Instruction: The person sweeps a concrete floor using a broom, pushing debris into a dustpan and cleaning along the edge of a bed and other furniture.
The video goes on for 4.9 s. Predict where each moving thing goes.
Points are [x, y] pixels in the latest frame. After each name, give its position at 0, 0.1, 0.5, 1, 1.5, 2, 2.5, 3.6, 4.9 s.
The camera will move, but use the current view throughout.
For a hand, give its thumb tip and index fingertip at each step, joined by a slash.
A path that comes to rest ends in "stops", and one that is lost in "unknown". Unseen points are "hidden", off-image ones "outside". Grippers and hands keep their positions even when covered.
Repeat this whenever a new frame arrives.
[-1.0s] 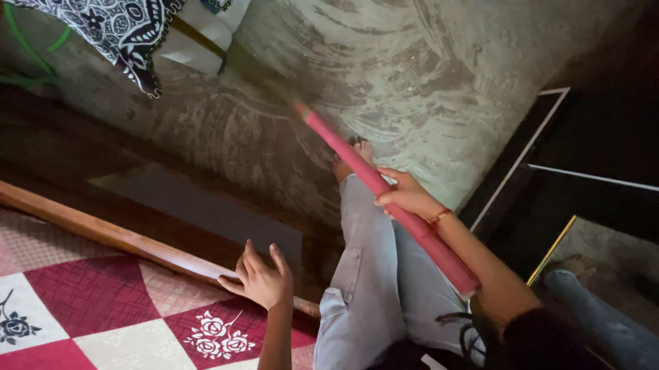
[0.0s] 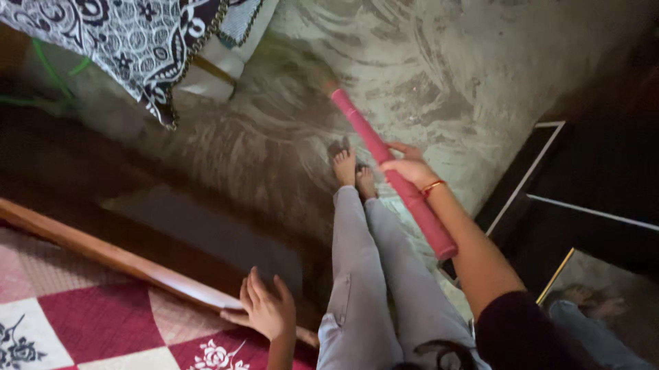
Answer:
grass broom with pink handle: [353, 116] [369, 93] [366, 69] [380, 45] [376, 103] [400, 90] [362, 101] [290, 8] [434, 94]
left hand: [275, 278]/[252, 269] [279, 272]/[250, 261] [361, 117]/[333, 75] [340, 158]/[319, 127] [342, 130]/[320, 98] [375, 96]/[365, 68] [388, 82]/[388, 58] [357, 54]/[353, 22] [366, 57]/[368, 23]
right hand: [381, 168]/[383, 145] [394, 145]/[398, 124] [393, 174]/[400, 138] [401, 116]/[409, 93] [446, 179]/[441, 156] [479, 134]/[469, 114] [439, 128]/[430, 113] [326, 51]/[312, 37] [409, 127]/[421, 121]

